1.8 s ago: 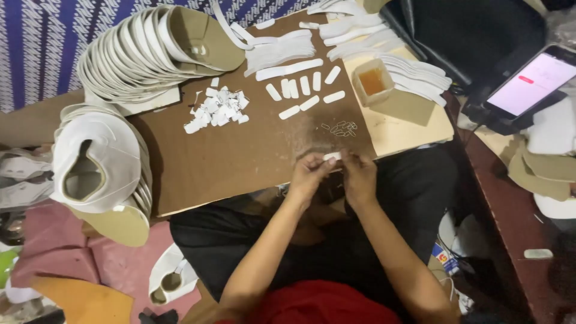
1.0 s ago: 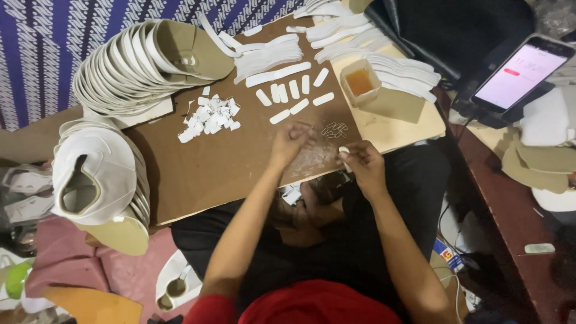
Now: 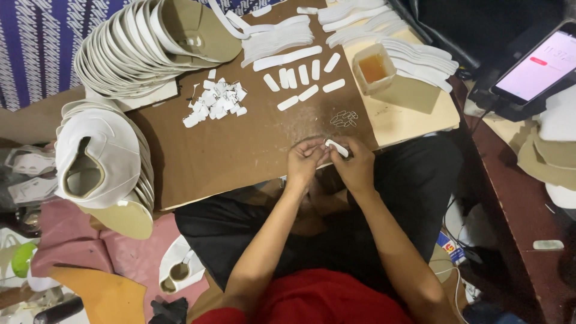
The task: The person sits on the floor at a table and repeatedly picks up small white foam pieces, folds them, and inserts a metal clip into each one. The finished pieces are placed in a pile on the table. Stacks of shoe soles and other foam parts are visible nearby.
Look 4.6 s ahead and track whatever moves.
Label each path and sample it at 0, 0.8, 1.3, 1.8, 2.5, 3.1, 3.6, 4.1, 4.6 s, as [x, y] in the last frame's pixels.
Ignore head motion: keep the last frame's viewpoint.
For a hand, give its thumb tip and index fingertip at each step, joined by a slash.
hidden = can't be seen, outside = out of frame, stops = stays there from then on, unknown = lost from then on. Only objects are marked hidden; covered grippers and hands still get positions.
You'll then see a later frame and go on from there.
small white foam strip: [337, 148] [334, 152] [335, 159] [326, 156] [325, 155] [325, 151] [329, 151] [327, 156] [324, 158]
left hand: [325, 146]/[324, 139] [326, 152]/[322, 147] [327, 155]/[325, 155] [314, 154]/[319, 152] [324, 151]/[323, 151] [325, 149]/[318, 141] [314, 148]/[319, 143] [332, 161]/[327, 154] [323, 162]/[318, 154]
right hand: [329, 146]/[336, 141] [319, 160]/[326, 140] [318, 165]/[323, 143] [323, 163]/[328, 145] [331, 155]/[333, 142] [327, 156]/[335, 137] [331, 156]/[340, 140] [330, 160]/[340, 129] [328, 160]/[338, 134]

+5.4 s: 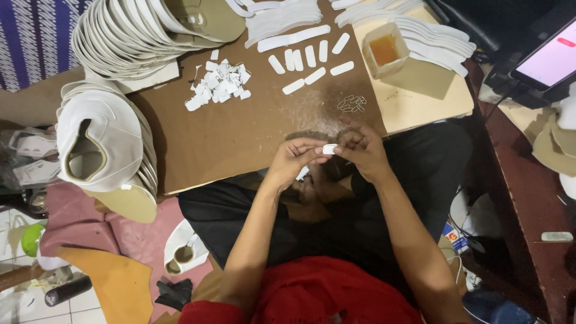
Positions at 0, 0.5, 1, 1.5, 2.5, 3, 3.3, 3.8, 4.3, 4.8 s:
left hand: [323, 148]/[325, 141] [332, 156]/[328, 144] [328, 150]/[326, 145] [331, 150]/[330, 147] [327, 145]/[323, 145] [332, 144]/[326, 143] [329, 144]/[326, 144] [331, 143]/[327, 144] [329, 143]/[326, 147] [330, 149]/[325, 147]
right hand: [336, 151]/[346, 122] [332, 150]/[339, 124] [333, 148]/[335, 127] [329, 150]/[332, 131] [332, 143]/[339, 126] [332, 144]/[337, 134] [331, 146]/[337, 135] [331, 151]/[336, 133] stops

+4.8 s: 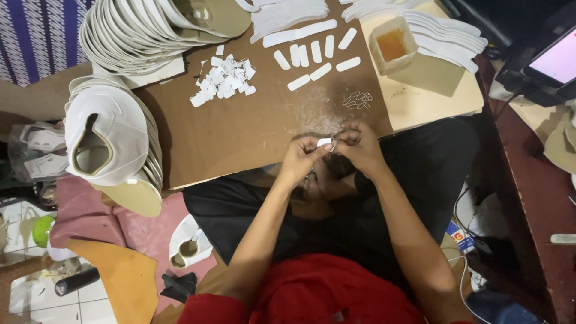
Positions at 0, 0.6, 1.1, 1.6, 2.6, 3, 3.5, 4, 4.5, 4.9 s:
small white foam strip: [325, 142] [325, 143] [325, 139] [317, 142] [318, 132] [319, 137] [286, 116] hidden hidden hidden
small white foam strip: [282, 59] [282, 59] [282, 59] [282, 59] [282, 59] [282, 59] [282, 59] [282, 59] [278, 57] [333, 123]
small metal wire clip: [333, 141] [330, 143] [331, 139] [327, 135] [319, 126] [320, 131] [289, 113] hidden hidden hidden
left hand: [334, 146]/[329, 144] [326, 138]/[323, 142] [320, 143]/[318, 142] [332, 141]/[327, 136] [314, 126]/[318, 122] [318, 134]/[317, 134] [276, 119]/[279, 119] [246, 73]/[243, 66] [277, 57]/[269, 55] [328, 120]/[326, 121]
right hand: [337, 145]/[342, 127] [333, 144]/[338, 127] [335, 139]/[341, 124] [328, 142]/[336, 126] [323, 133]/[331, 111] [321, 135]/[330, 112] [314, 131]/[327, 105] [330, 123]/[333, 116] [333, 123]/[334, 114] [330, 128]/[339, 117]

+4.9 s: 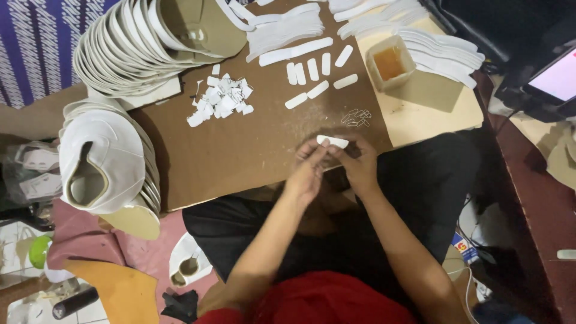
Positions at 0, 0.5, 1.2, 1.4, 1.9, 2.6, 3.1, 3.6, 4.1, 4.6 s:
small white foam strip: [333, 141] [382, 135] [363, 130] [353, 134] [358, 138] [352, 143] [350, 147] [342, 148] [332, 150] [332, 152]
small metal wire clip: hidden hidden [343, 128] [340, 137] [344, 140] [339, 142] [340, 146] [341, 148] hidden hidden
left hand: [328, 140]/[326, 140] [344, 120]/[343, 115] [342, 127]/[338, 119] [340, 137]/[338, 130] [344, 140]/[343, 131] [340, 144]/[339, 135] [336, 145]/[336, 142] [329, 145]/[335, 142] [349, 153]/[329, 140] [337, 155]/[332, 149]
right hand: [331, 147]/[340, 136] [389, 123]/[383, 112] [367, 128]/[369, 124] [354, 131]/[356, 126] [353, 135]/[355, 129] [343, 147]/[348, 134] [337, 154]/[345, 133] [339, 155]/[345, 136] [329, 161]/[334, 132] [337, 161]/[338, 136]

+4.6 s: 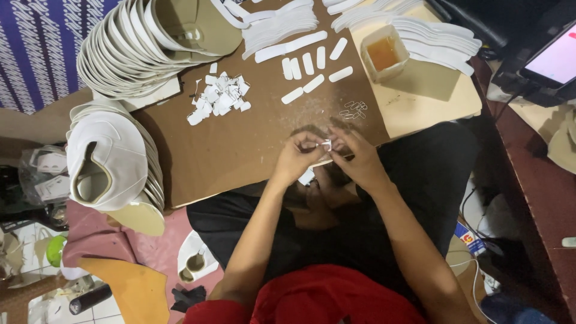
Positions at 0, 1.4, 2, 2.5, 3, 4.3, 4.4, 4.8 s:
right hand: [332, 154]/[332, 128] [332, 153]/[341, 128] [336, 152]/[345, 126] [331, 153]/[338, 131] [332, 158]/[336, 133] stops

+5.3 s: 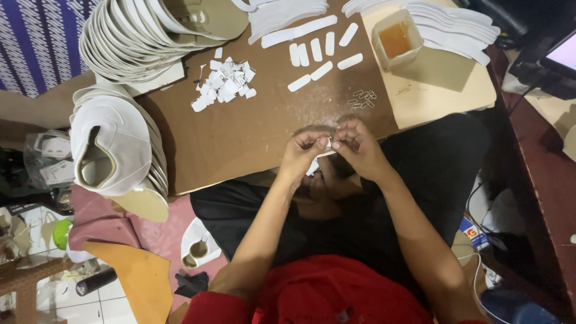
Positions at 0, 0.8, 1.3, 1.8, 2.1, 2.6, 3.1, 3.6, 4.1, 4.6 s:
small white foam strip: [294, 55] [294, 55] [294, 55] [294, 55] [294, 55] [294, 55] [294, 55] [287, 52] [346, 120] [394, 114]
left hand: [331, 136]/[330, 132] [332, 143]/[331, 143] [321, 136]/[327, 142] [323, 134]/[322, 133] [231, 79]/[228, 78] [301, 89]/[295, 80] [294, 66]/[290, 62] [292, 57]/[280, 43] [343, 119]/[341, 123] [351, 106]/[352, 101]
right hand: [334, 144]/[337, 128] [336, 140]/[339, 125] [338, 138]/[342, 122] [328, 143]/[336, 119] [335, 134]/[338, 117] [338, 131]/[341, 118] [339, 132]/[340, 125] [341, 131]/[342, 121] [347, 121]/[353, 116] [401, 98]/[397, 88]

